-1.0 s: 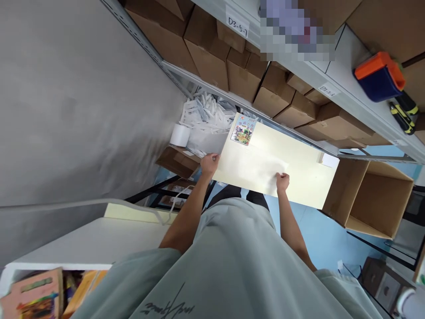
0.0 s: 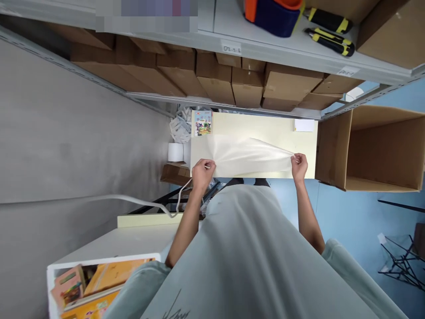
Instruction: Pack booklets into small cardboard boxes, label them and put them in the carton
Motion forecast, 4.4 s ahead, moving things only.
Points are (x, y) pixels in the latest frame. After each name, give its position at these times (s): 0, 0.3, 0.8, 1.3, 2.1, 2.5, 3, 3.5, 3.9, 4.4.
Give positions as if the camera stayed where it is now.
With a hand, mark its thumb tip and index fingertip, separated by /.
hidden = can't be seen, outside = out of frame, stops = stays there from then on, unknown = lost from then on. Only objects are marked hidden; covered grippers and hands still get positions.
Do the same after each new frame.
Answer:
small colorful booklet: (203, 122) (203, 122) (203, 122) (203, 122) (205, 121) (244, 141) (285, 159) stops
white foam wrap sheet: (247, 157) (262, 158) (264, 158) (265, 162) (265, 162) (265, 162) (265, 162) (265, 162) (265, 162) (271, 161)
left hand: (212, 164)/(213, 165) (233, 161)/(234, 162) (242, 161)/(243, 163) (236, 161)/(238, 159) (196, 130)/(198, 132) (236, 151)/(237, 149) (278, 165)/(276, 167) (276, 165)/(275, 167) (277, 165)/(275, 167) (278, 167)/(277, 160)
right hand: (293, 157)/(294, 156) (311, 156)/(308, 154) (305, 160)/(302, 158) (254, 152)/(253, 148) (205, 140)/(209, 136) (250, 144)/(252, 144) (291, 162)/(290, 162) (291, 163)/(290, 163) (293, 162)/(291, 162) (294, 161)/(293, 163)

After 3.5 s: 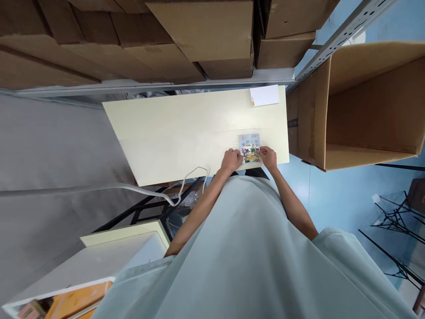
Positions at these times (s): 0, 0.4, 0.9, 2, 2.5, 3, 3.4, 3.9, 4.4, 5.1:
small colorful booklet: (250, 148) (250, 149) (250, 149) (236, 145) (234, 147) (225, 149) (208, 164) (208, 164) (229, 146) (224, 145)
white foam wrap sheet: (242, 146) (242, 146) (247, 145) (239, 140) (236, 143) (229, 147) (208, 164) (208, 164) (230, 146) (226, 144)
yellow and black utility knife: outside outside outside outside outside outside outside outside (252, 128) (234, 139)
left hand: (241, 156)/(241, 158) (242, 156)/(241, 158) (242, 159)/(241, 150) (232, 150)/(230, 148) (226, 149)/(227, 150) (216, 137)/(213, 127) (141, 21)/outside (149, 73)/(158, 59) (219, 151)/(223, 146) (224, 146)/(223, 146)
right hand: (258, 151)/(258, 150) (261, 149)/(260, 149) (263, 147)/(261, 149) (238, 149)/(237, 148) (244, 153)/(240, 147) (239, 139)/(237, 133) outside outside (250, 134)/(255, 127) (232, 141)/(237, 135)

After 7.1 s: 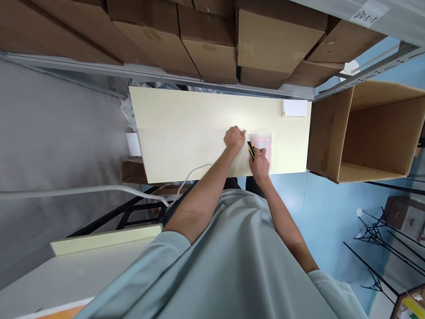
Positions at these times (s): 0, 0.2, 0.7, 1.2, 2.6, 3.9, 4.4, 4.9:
small colorful booklet: (262, 146) (262, 146) (262, 146) (262, 146) (262, 146) (266, 149) (273, 151) (283, 154)
white foam wrap sheet: (260, 146) (261, 148) (262, 152) (262, 152) (262, 152) (266, 149) (273, 151) (282, 154)
yellow and black utility knife: (252, 152) (252, 159) (253, 176) (275, 154) hidden hidden hidden outside
left hand: (244, 131)/(242, 135) (244, 130)/(242, 134) (245, 129)/(239, 129) (245, 123)/(249, 124) (247, 161)/(248, 156) (258, 154)/(258, 157) (255, 149)/(251, 141) (274, 149)/(268, 157)
right hand: (253, 157)/(254, 150) (254, 165)/(254, 158) (257, 184)/(254, 176) (275, 159)/(275, 149) (281, 146)/(281, 144) (272, 149)/(273, 148) unknown

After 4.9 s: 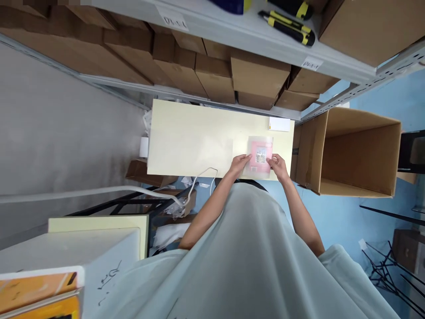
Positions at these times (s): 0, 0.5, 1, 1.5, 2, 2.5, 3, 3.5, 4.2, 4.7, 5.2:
small colorful booklet: (260, 157) (240, 144) (206, 150) (173, 150) (165, 145) (181, 134) (203, 146) (192, 145) (193, 146) (146, 133) (157, 117)
white foam wrap sheet: (260, 157) (240, 145) (205, 148) (172, 147) (163, 145) (175, 126) (201, 146) (190, 145) (191, 144) (144, 132) (155, 115)
left hand: (253, 153)/(250, 161) (240, 155)/(239, 157) (215, 158)/(218, 152) (163, 151)/(177, 151) (154, 146)/(165, 146) (185, 155)/(195, 153) (182, 139)/(196, 141) (189, 143)/(199, 142) (194, 155)/(199, 147) (138, 139)/(140, 133) (145, 123)/(146, 115)
right hand: (267, 158)/(269, 158) (243, 156)/(245, 151) (219, 151)/(223, 150) (192, 146)/(203, 146) (189, 142)/(203, 136) (180, 145)/(194, 144) (216, 140)/(222, 148) (216, 144)/(225, 139) (196, 149)/(206, 152) (144, 126)/(161, 133) unknown

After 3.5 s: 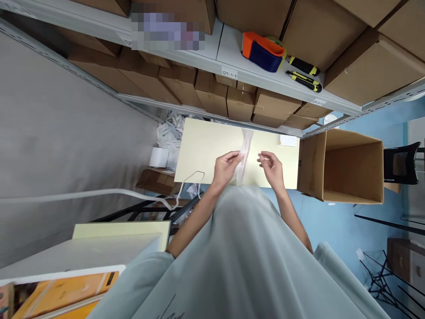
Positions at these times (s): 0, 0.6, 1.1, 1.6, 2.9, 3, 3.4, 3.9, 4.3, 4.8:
small colorful booklet: (244, 157) (239, 158) (196, 149) (194, 134) stops
white foam wrap sheet: (244, 157) (239, 156) (194, 147) (192, 132) stops
left hand: (245, 155)/(243, 155) (239, 164)/(240, 158) (184, 151)/(184, 147) (181, 138)/(182, 131) outside outside outside outside outside outside
right hand: (259, 156)/(260, 153) (243, 159)/(244, 162) (195, 142)/(202, 146) unknown

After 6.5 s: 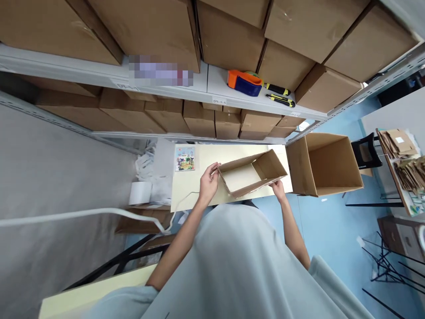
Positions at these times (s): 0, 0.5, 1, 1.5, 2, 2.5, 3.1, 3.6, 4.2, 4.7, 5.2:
left hand: (219, 170)/(217, 163) (219, 171)/(216, 172) (230, 183)/(221, 174) (228, 176)/(225, 164) (225, 184)/(221, 174) (237, 188)/(236, 175) (237, 176)/(229, 163) (236, 168)/(232, 162) (233, 167)/(232, 164) stops
right hand: (270, 179)/(269, 178) (286, 162)/(282, 160) (278, 168)/(279, 172) (281, 175)/(280, 179) (274, 155)/(271, 155) (271, 150)/(271, 150) (274, 166)/(271, 164) stops

